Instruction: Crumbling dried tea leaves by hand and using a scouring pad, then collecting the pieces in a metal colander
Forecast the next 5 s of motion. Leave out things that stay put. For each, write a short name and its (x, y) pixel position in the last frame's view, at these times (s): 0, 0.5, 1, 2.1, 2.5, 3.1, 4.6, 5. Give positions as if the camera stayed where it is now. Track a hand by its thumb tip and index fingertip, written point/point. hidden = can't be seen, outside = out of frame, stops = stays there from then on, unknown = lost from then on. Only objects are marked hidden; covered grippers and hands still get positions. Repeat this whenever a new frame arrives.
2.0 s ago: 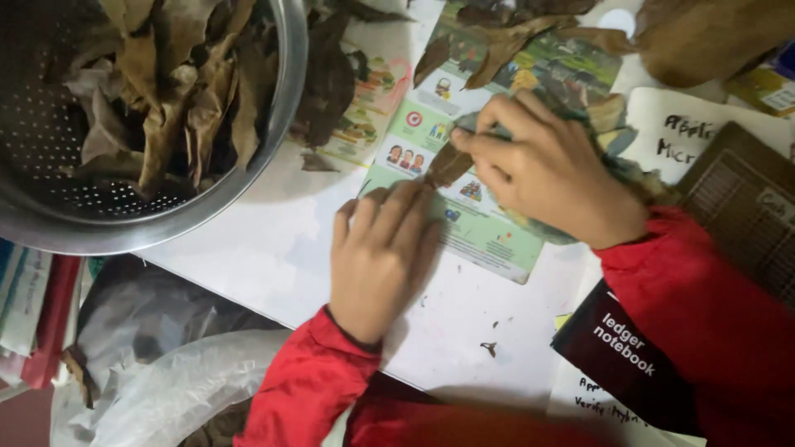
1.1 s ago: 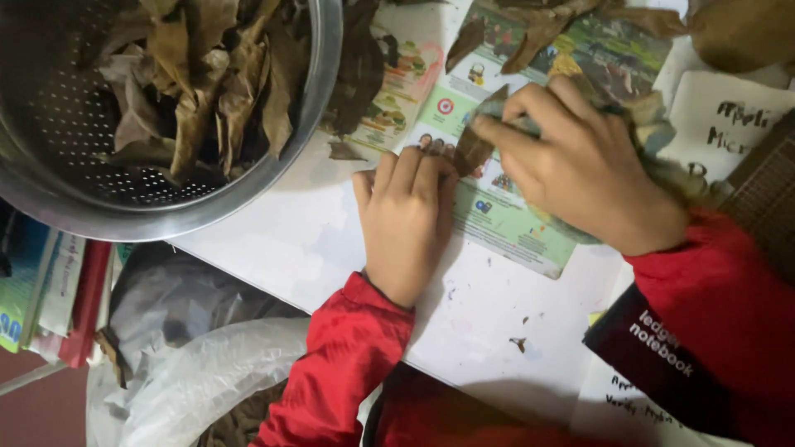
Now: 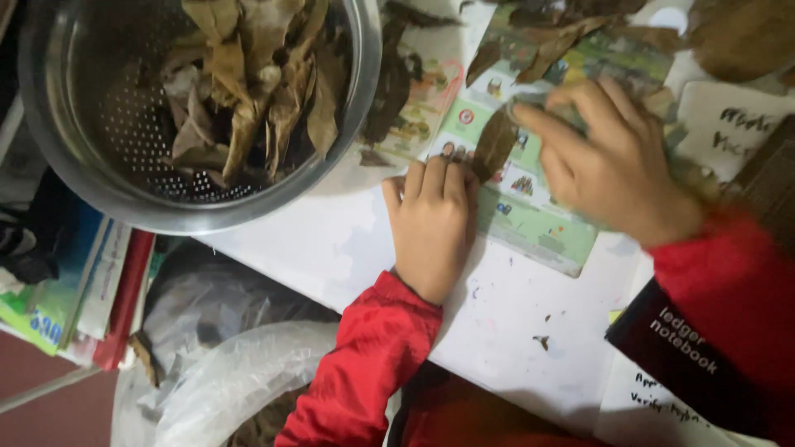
blue-green and yellow scouring cloth: (646, 137) (636, 122) (673, 146) (675, 191) (634, 196) (684, 202) (618, 195) (616, 215)
flat oval brown dried leaf: (494, 143) (492, 142) (503, 158) (492, 180) (464, 196) hidden hidden hidden
small curled brown dried leaf: hidden hidden hidden hidden hidden hidden (579, 115) (565, 166)
left hand: (463, 175)/(458, 187) (459, 171)/(455, 188) (466, 197)/(454, 206) (436, 198)/(432, 214) (447, 196)/(440, 204) (253, 243)/(284, 259) (582, 149)/(562, 145) (584, 198)/(549, 193)
right hand: (560, 122)/(520, 104) (530, 128)/(495, 104) (571, 110)/(535, 79) (562, 175)/(540, 143) (507, 204)/(484, 173) (564, 185)/(553, 151) (578, 153)/(609, 121) (571, 158)/(564, 142)

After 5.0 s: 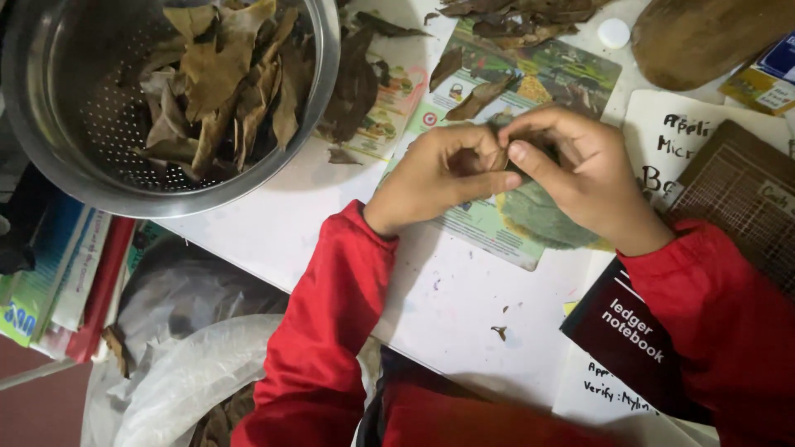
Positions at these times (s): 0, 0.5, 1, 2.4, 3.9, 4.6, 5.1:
blue-green and yellow scouring cloth: (549, 205) (549, 205) (549, 205) (569, 168) (572, 169) (578, 170) (579, 162)
small curled brown dried leaf: (503, 155) (491, 171) (508, 143) (472, 148) (473, 158) (469, 173) (473, 180)
left hand: (519, 184)/(487, 178) (493, 178)/(497, 164) (493, 159)/(485, 154) (465, 195)/(484, 105) (463, 210)/(490, 116) (471, 213)/(493, 127) (470, 213)/(492, 125)
right hand: (511, 148)/(505, 134) (516, 144)/(512, 141) (497, 166)/(501, 143) (485, 195)/(476, 178) (511, 229)/(468, 202) (531, 196)/(473, 181) (514, 178)/(475, 161)

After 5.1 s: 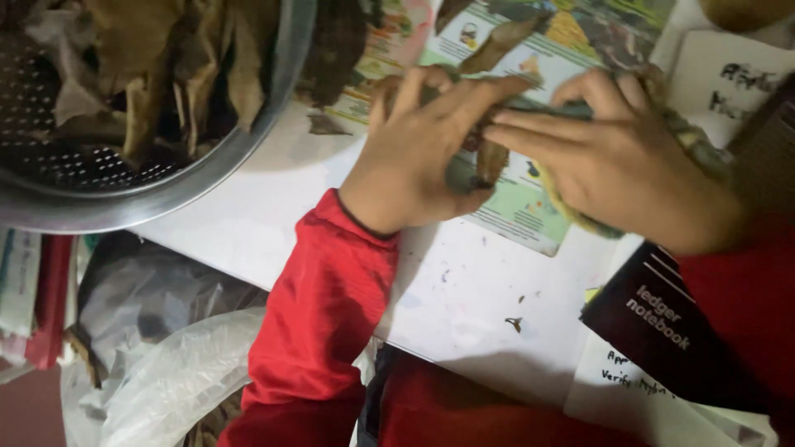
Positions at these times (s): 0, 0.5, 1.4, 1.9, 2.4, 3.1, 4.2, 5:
blue-green and yellow scouring cloth: (634, 137) (631, 140) (683, 159) (652, 167) (634, 155) (659, 150) (639, 141) (632, 139)
small curled brown dried leaf: (492, 155) (493, 157) (506, 142) (521, 160) (487, 149) (492, 162) (481, 168) (481, 149)
left hand: (487, 195)/(524, 86) (491, 195)/(523, 78) (495, 160)/(482, 166) (508, 186)/(506, 191) (487, 179)/(473, 170) (499, 179)/(489, 149) (499, 192)/(484, 125) (510, 235)/(484, 122)
right hand: (540, 150)/(494, 130) (553, 139)/(503, 119) (562, 131)/(548, 73) (524, 142)/(526, 144) (536, 137)/(552, 94) (501, 152)/(506, 137) (510, 163)/(485, 149) (535, 172)/(480, 165)

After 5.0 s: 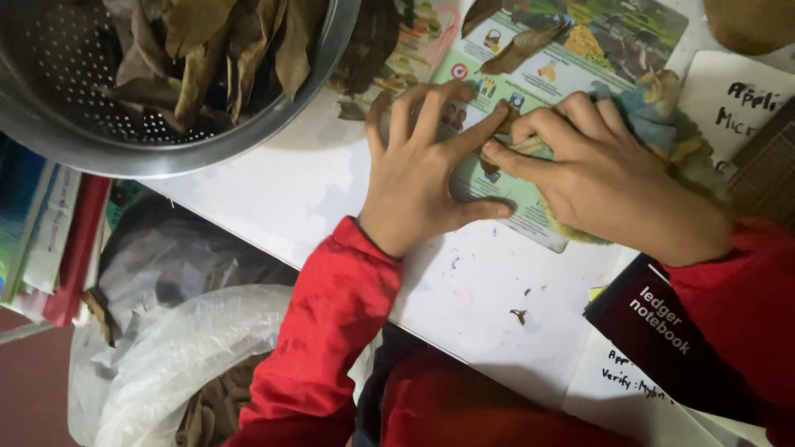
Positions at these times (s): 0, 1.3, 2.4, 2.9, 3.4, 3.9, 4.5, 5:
blue-green and yellow scouring cloth: (640, 134) (621, 138) (646, 124) (685, 130) (693, 132) (684, 123) (682, 130) (675, 120)
small curled brown dried leaf: (497, 139) (502, 128) (502, 122) (460, 145) (239, 44) stops
long pointed brown dried leaf: (524, 47) (524, 47) (524, 47) (524, 47) (524, 47) (530, 75) (513, 96) (510, 97)
left hand: (520, 219)/(502, 111) (492, 193)/(512, 94) (501, 174)/(489, 166) (457, 197)/(462, 166) (440, 46)/(455, 25) (538, 106)/(534, 95) (507, 114)/(510, 111) (501, 114)/(487, 102)
right hand: (547, 164)/(496, 153) (547, 198)/(499, 182) (568, 119)/(507, 91) (570, 124)/(539, 71) (574, 118)/(543, 67) (580, 96)/(540, 65) (570, 106)/(526, 70) (554, 118)/(523, 72)

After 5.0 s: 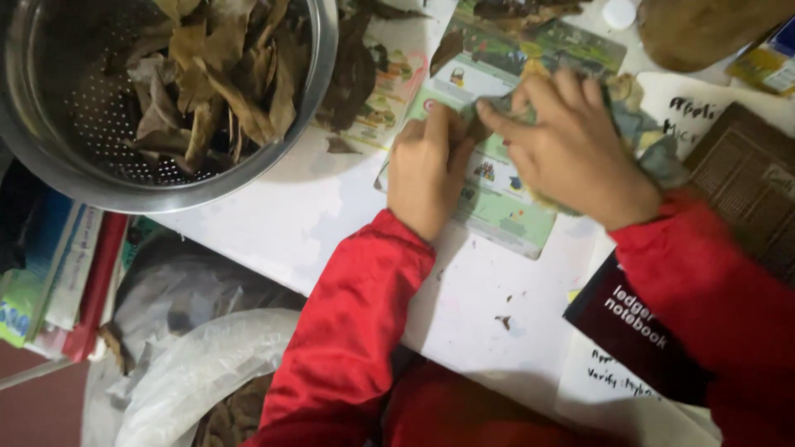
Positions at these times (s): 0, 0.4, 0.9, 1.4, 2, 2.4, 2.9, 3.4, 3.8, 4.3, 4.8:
blue-green and yellow scouring cloth: (615, 137) (617, 126) (630, 134) (623, 129) (629, 126) (627, 122) (626, 112) (643, 128) (636, 121) (643, 130) (631, 125)
long pointed brown dried leaf: (476, 127) (481, 118) (481, 125) (481, 124) (488, 118) (490, 109) (482, 119) (488, 110) (471, 111) (471, 107) (470, 120)
left hand: (467, 142)/(452, 133) (460, 173)/(455, 166) (461, 171)/(456, 152) (457, 168)/(456, 159) (473, 175)/(480, 149) (473, 171)/(475, 145) (477, 175)/(473, 145) (486, 167)/(481, 151) (480, 155)/(464, 152) (468, 145)/(479, 129) (469, 155)/(466, 147)
right hand: (514, 142)/(482, 106) (506, 151)/(456, 120) (526, 133)/(487, 101) (516, 141)/(469, 101) (517, 149)/(489, 113) (546, 108)/(522, 82) (529, 113)/(491, 98) (523, 139)/(494, 130) (527, 117)/(493, 94) (545, 112)/(524, 71) (515, 135)/(477, 133)

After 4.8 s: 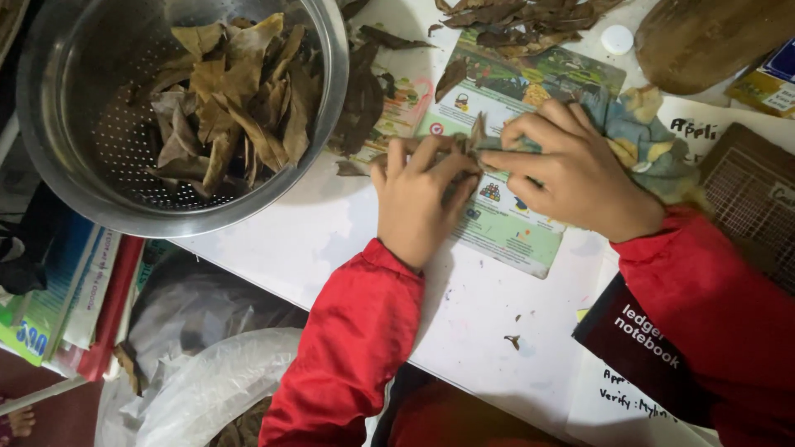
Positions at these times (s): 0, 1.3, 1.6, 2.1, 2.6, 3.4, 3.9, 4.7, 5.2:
blue-green and yellow scouring cloth: (634, 149) (629, 139) (621, 138) (626, 145) (637, 140) (641, 138) (653, 145) (649, 148) (644, 143)
long pointed brown dried leaf: (476, 143) (480, 155) (487, 154) (485, 161) (487, 163) (234, 99) (223, 128) stops
narrow brown dried leaf: hidden hidden hidden hidden hidden hidden hidden outside (516, 12)
left hand: (475, 178)/(472, 170) (477, 192)/(469, 142) (482, 198)/(475, 146) (484, 193)/(476, 133) (483, 196)/(469, 137) (229, 162)/(208, 118) (568, 28)/outside outside (505, 41)/(511, 32)
right hand: (520, 158)/(482, 156) (514, 163)/(475, 153) (519, 182)/(479, 173) (520, 177)/(482, 157) (530, 141)/(489, 118) (528, 138)/(497, 112) (532, 146)/(539, 141) (529, 143)/(501, 111) (538, 111)/(569, 42)

